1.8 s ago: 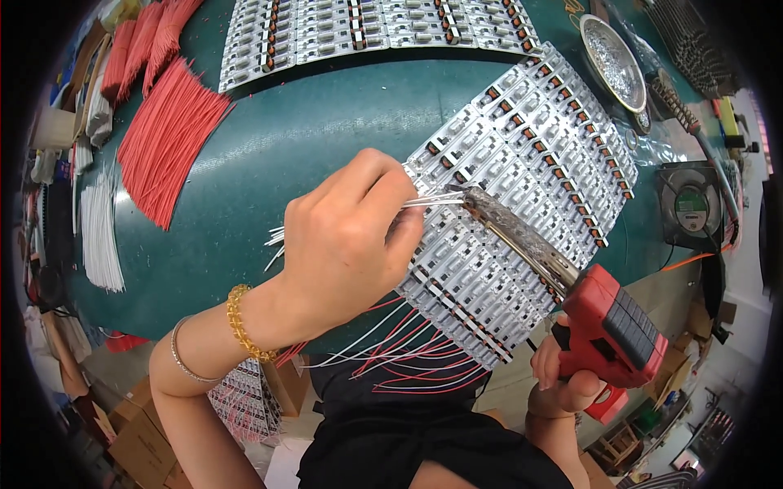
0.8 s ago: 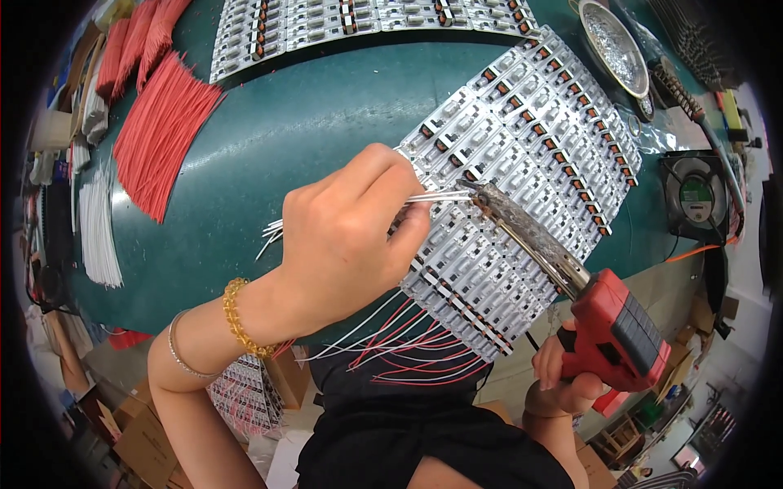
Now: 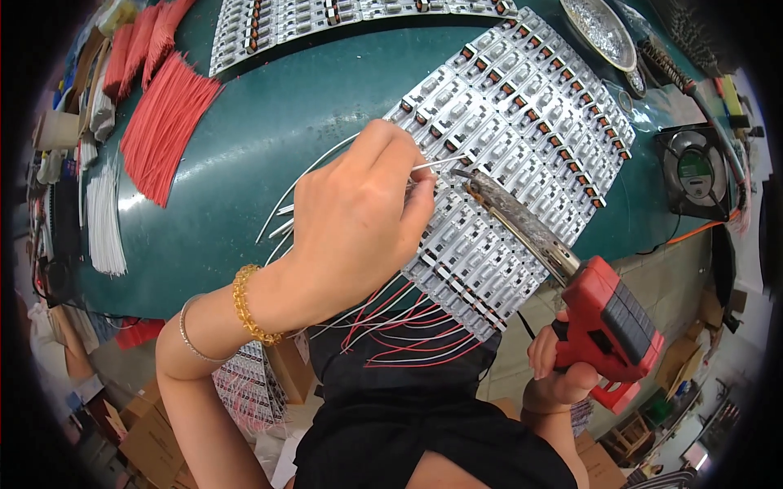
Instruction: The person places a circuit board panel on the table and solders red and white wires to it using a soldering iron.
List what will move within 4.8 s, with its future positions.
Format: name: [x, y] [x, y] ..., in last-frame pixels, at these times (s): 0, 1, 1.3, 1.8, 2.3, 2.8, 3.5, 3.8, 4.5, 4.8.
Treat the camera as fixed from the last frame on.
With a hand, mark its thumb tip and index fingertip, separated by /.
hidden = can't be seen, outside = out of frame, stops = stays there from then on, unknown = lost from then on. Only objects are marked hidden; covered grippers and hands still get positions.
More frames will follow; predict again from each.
red soldering gun: [589, 289] [610, 304] [612, 313] [581, 306] [599, 314] [586, 310] [609, 317] [595, 322] [597, 320] [625, 312]
bunch of white wires: [410, 172] [374, 122] [373, 195] [375, 213] [378, 209] [390, 205] [395, 206] [402, 207] [377, 202] hidden
left hand: [414, 182]/[409, 174] [394, 140]/[396, 135] [424, 194]/[426, 190] [424, 201]/[425, 197] [422, 201]/[423, 197] [441, 217]/[437, 214] [441, 216]/[439, 218] [451, 223]/[453, 227] [445, 224]/[450, 222] [205, 141]/[198, 124]
right hand: [588, 385]/[557, 299] [602, 393]/[569, 304] [600, 404]/[569, 311] [575, 391]/[552, 313] [595, 400]/[565, 309] [584, 395]/[556, 322] [603, 403]/[573, 318] [592, 404]/[567, 325] [585, 403]/[565, 318] [611, 391]/[596, 313]

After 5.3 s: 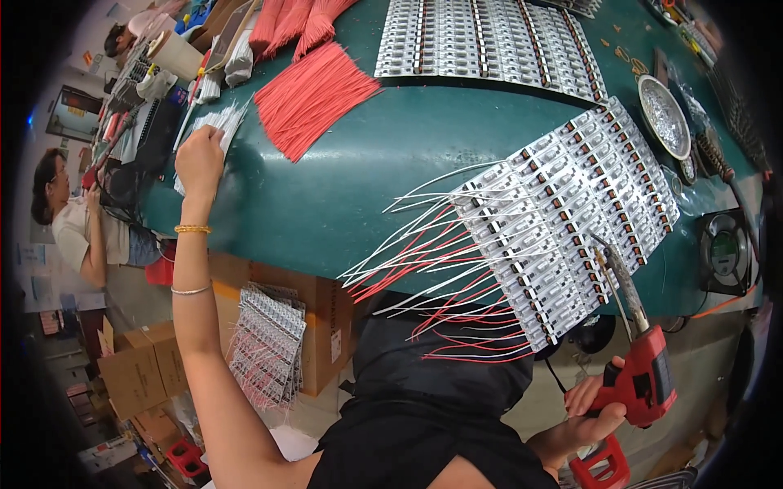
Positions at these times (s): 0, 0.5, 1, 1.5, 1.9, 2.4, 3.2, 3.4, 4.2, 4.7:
red soldering gun: [646, 348] [638, 360] [621, 383] [611, 376] [626, 382] [629, 388] [618, 387] [624, 389] [618, 394] [620, 396]
bunch of white wires: [214, 137] [352, 166] [514, 270] [509, 272] [510, 273] [522, 275] [527, 276] [524, 276] [530, 288] [529, 285]
left hand: [218, 132]/[213, 132] [365, 163]/[362, 163] [526, 268]/[523, 264] [520, 271]/[518, 266] [523, 271]/[520, 267] [537, 276]/[535, 271] [535, 275]/[536, 272] [532, 275]/[534, 269] [539, 288]/[543, 283] [541, 286]/[540, 282]
right hand: [626, 414]/[621, 351] [618, 419]/[605, 360] [606, 448]/[592, 382] [607, 426]/[575, 417] [601, 447]/[597, 369] [605, 458]/[598, 380] [600, 450]/[592, 380] [602, 448]/[593, 377] [600, 455]/[587, 390] [597, 458]/[584, 395]

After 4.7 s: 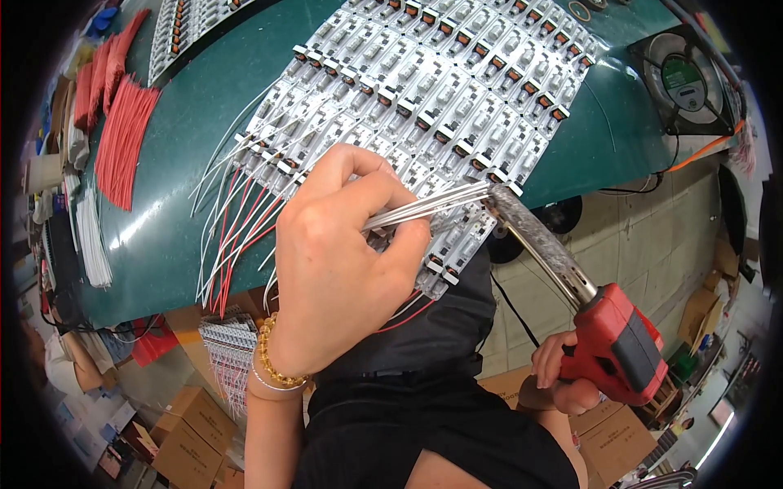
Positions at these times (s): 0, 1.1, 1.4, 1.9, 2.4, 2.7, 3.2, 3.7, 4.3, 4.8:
red soldering gun: [602, 314] [592, 311] [599, 313] [616, 316] [599, 320] [596, 322] [601, 325] [621, 324] [603, 336] [600, 335]
bunch of white wires: [385, 220] [389, 218] [389, 218] [379, 211] [408, 226] [414, 226] [411, 225] [389, 222] [422, 243] [415, 245]
left hand: [404, 215]/[402, 210] [403, 208]/[395, 205] [404, 208]/[396, 204] [403, 201]/[400, 199] [422, 220]/[420, 213] [425, 221]/[423, 214] [423, 220]/[419, 215] [397, 217]/[390, 209] [441, 230]/[442, 225] [435, 233]/[437, 229]
right hand: [591, 409]/[553, 320] [581, 402]/[549, 317] [590, 402]/[562, 303] [601, 409]/[569, 313] [589, 412]/[559, 328] [585, 413]/[557, 337] [590, 413]/[567, 319] [602, 409]/[577, 322] [588, 419]/[563, 330] [581, 417]/[559, 335]

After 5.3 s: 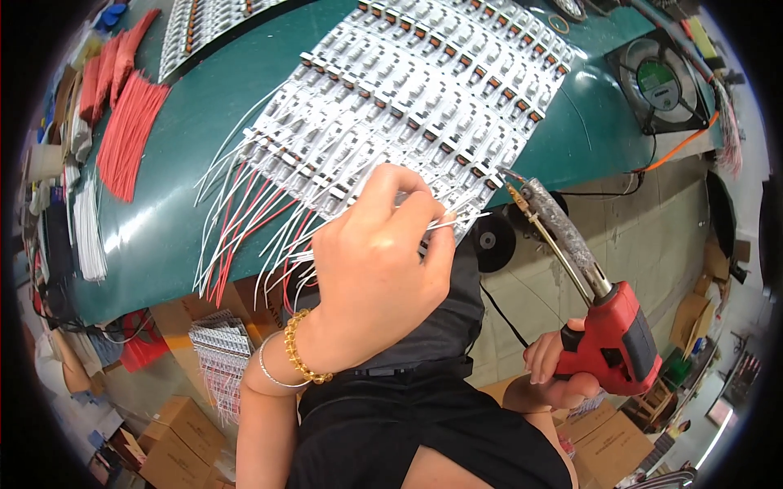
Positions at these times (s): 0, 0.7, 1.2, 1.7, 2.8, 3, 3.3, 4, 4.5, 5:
red soldering gun: [613, 311] [619, 233] [667, 245] [562, 153] [521, 153] [514, 151] [520, 153] [547, 171] [518, 168] [537, 174]
bunch of white wires: [404, 232] [82, 230] hidden hidden hidden hidden hidden hidden hidden hidden
bunch of red wires: hidden hidden [151, 116] [224, 115] [271, 109] [271, 110] [271, 111] [287, 117] stops
left hand: [441, 223]/[437, 221] [95, 207]/[86, 205] [165, 108]/[165, 100] [252, 104]/[238, 110] [292, 99]/[277, 103] [295, 101]/[280, 102] [294, 102]/[280, 101] [312, 110]/[299, 107] stops
right hand: [597, 397]/[571, 310] [612, 326]/[596, 245] [616, 357]/[637, 247] [562, 293]/[538, 187] [549, 264]/[506, 197] [545, 259]/[501, 194] [553, 263]/[500, 192] [580, 285]/[518, 207] [544, 271]/[498, 211] [558, 286]/[503, 208]

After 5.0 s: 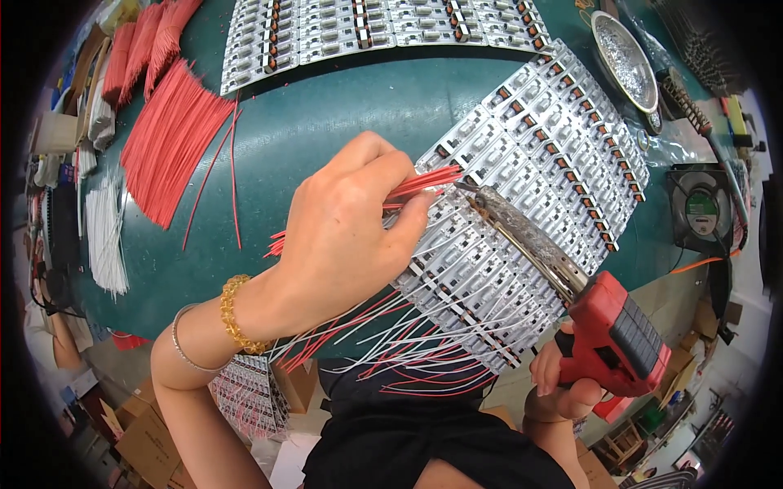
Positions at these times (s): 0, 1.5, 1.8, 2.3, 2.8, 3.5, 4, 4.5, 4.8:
red soldering gun: [598, 303] [600, 320] [614, 319] [613, 336] [593, 327] [598, 333] [578, 319] [609, 334] [732, 295]
bunch of red wires: [387, 198] [385, 216] [338, 173] [398, 231] [400, 238] [401, 238] [396, 234] [403, 229] [389, 220]
left hand: [419, 199]/[405, 186] [427, 214]/[416, 210] [386, 168]/[376, 165] [441, 227]/[426, 222] [437, 231]/[433, 220] [435, 226]/[434, 224] [428, 224]/[432, 222] [437, 225]/[435, 220] [427, 209]/[430, 205]
right hand: [595, 398]/[559, 312] [593, 410]/[564, 329] [604, 411]/[572, 324] [603, 423]/[569, 337] [587, 411]/[557, 340] [589, 417]/[561, 330] [567, 403]/[548, 341] [589, 418]/[572, 339] [690, 317]/[692, 273]

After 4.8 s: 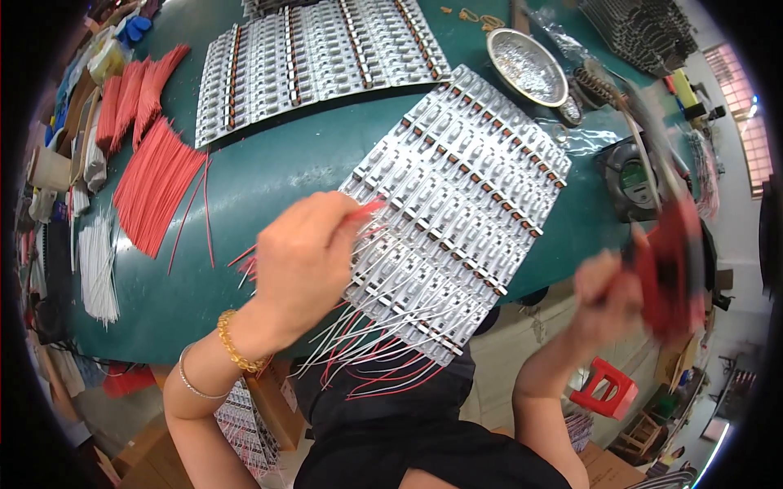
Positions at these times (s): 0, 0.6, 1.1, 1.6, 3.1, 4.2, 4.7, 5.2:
red soldering gun: [673, 232] [583, 309] [539, 317] [546, 319] [558, 332] [539, 331] [535, 327] [552, 332]
bunch of red wires: [316, 233] [289, 238] [337, 260] [336, 261] [358, 270] [363, 275] stops
left hand: [345, 222]/[344, 218] [315, 210]/[306, 214] [368, 249]/[357, 245] [369, 249]/[359, 243] [386, 258]/[380, 255] [390, 267]/[385, 263] [392, 266]/[387, 263] [401, 267]/[396, 264]
right hand: [627, 268]/[621, 230] [580, 390]/[548, 311] [544, 396]/[509, 331] [541, 396]/[512, 329] [557, 403]/[519, 332] [548, 402]/[516, 338] [542, 399]/[513, 335] [552, 403]/[522, 335]

